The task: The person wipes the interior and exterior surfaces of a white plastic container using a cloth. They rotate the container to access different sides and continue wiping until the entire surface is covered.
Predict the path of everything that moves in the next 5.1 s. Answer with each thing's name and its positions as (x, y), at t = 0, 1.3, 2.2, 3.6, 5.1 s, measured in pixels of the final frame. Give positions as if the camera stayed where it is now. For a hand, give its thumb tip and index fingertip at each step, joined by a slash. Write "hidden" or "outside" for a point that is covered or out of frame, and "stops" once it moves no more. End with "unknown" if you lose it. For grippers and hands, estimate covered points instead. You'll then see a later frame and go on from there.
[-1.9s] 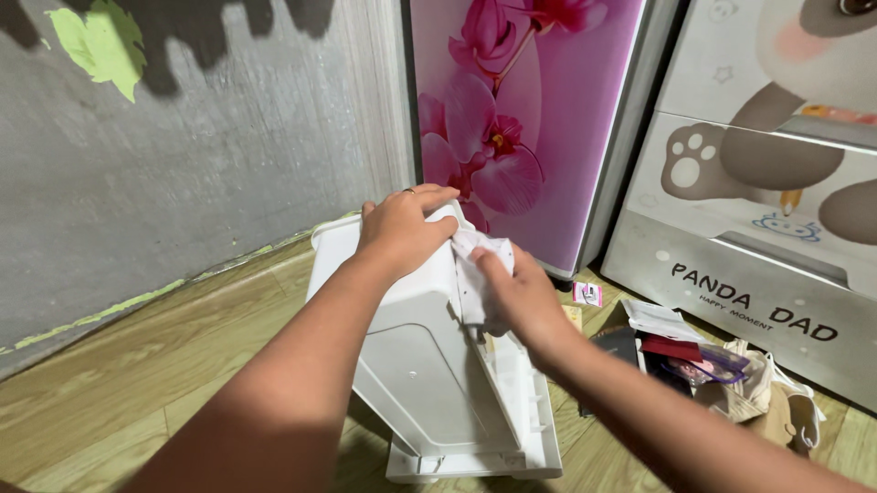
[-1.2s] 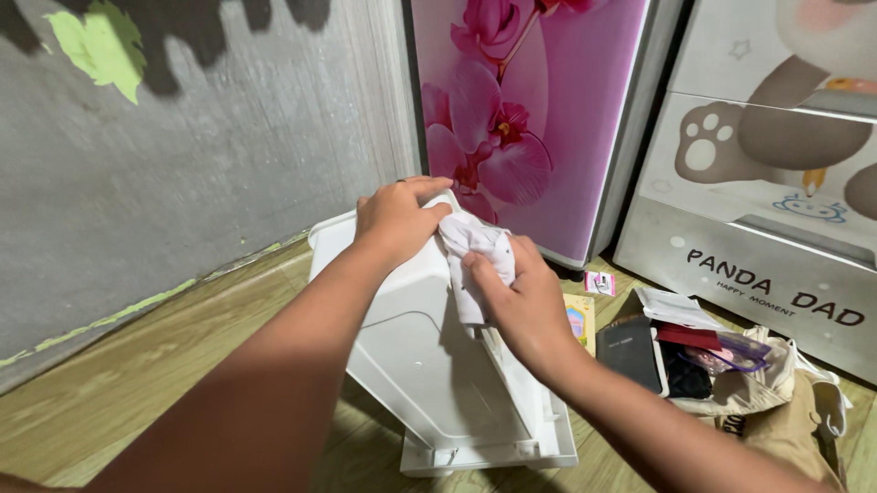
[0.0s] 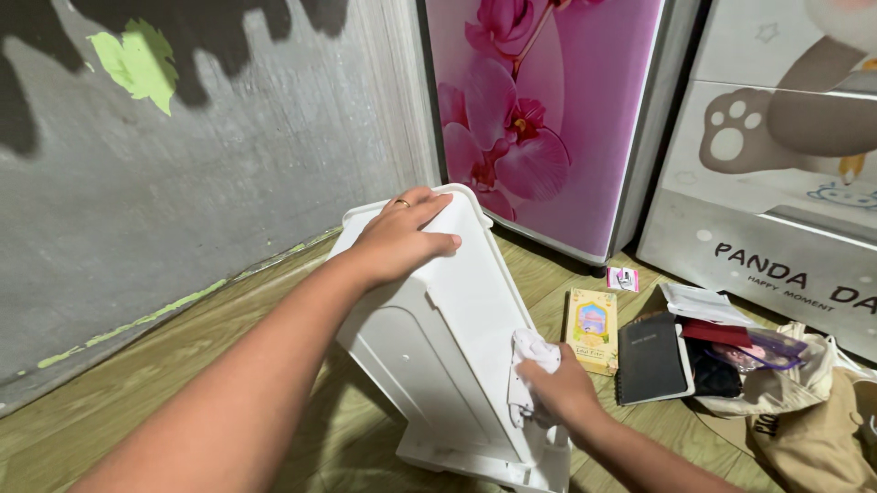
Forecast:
white plastic drawer container: (445, 333) (423, 316) (426, 319) (413, 314) (441, 307)
white cloth: (530, 370) (456, 305) (440, 288) (478, 298) (465, 235)
left hand: (453, 244)/(444, 197) (390, 204)/(381, 187) (408, 211)/(390, 188) (364, 227)/(348, 197) (408, 222)/(394, 184)
right hand: (521, 367)/(538, 357) (465, 342)/(448, 288) (454, 330)/(438, 279) (476, 314)/(482, 282) (466, 244)/(475, 223)

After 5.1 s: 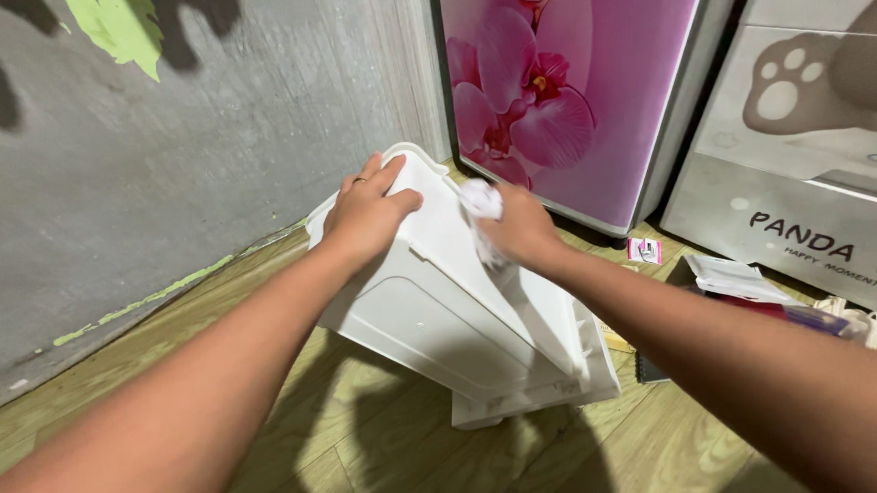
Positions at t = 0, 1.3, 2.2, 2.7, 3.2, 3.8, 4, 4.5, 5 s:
white cloth: (481, 212) (457, 161) (496, 197) (558, 298) (487, 246) (522, 282) (484, 254) (549, 335) (527, 288)
left hand: (418, 201)/(401, 157) (448, 203)/(436, 158) (445, 215)/(429, 156) (430, 209)/(418, 159) (445, 209)/(428, 160) (442, 210)/(427, 160) (440, 212)/(425, 161) (453, 212)/(437, 160) (441, 212)/(424, 160)
right hand: (482, 223)/(491, 199) (473, 202)/(461, 152) (496, 215)/(514, 163) (551, 325)/(571, 303) (496, 258)/(492, 234) (510, 269)/(530, 246) (497, 254)/(502, 214) (538, 334)/(541, 306) (515, 304)/(528, 260)

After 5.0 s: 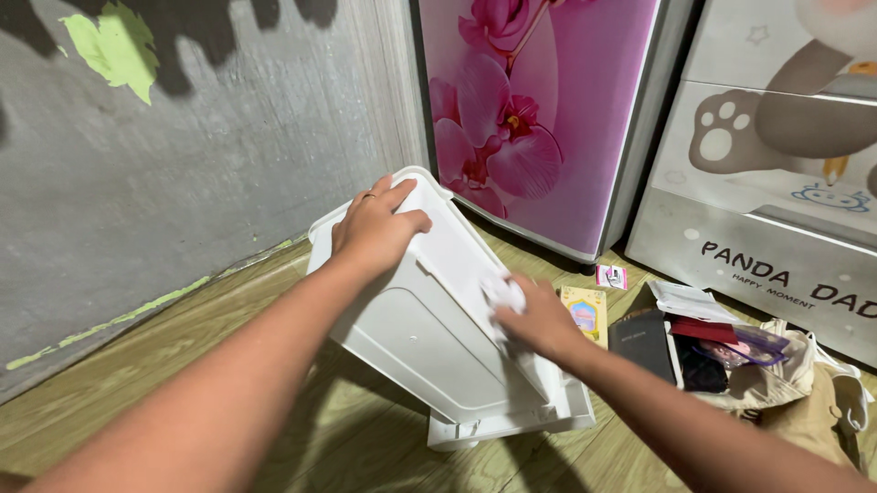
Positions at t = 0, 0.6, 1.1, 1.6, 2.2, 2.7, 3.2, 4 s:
white cloth: (503, 301) (468, 261) (536, 362) (496, 284) (454, 250) (529, 331) (492, 263) (508, 296)
left hand: (426, 228)/(410, 183) (436, 221)/(421, 180) (431, 230)/(417, 184) (424, 227)/(410, 182) (420, 224)/(407, 184) (433, 222)/(421, 181) (454, 226)/(441, 181) (435, 212)/(425, 180)
right hand: (492, 316)/(503, 276) (466, 283)/(458, 242) (525, 359)/(527, 344) (489, 303)/(501, 269) (457, 267)/(450, 230) (520, 331)/(536, 320) (503, 263)/(507, 237) (506, 288)/(511, 275)

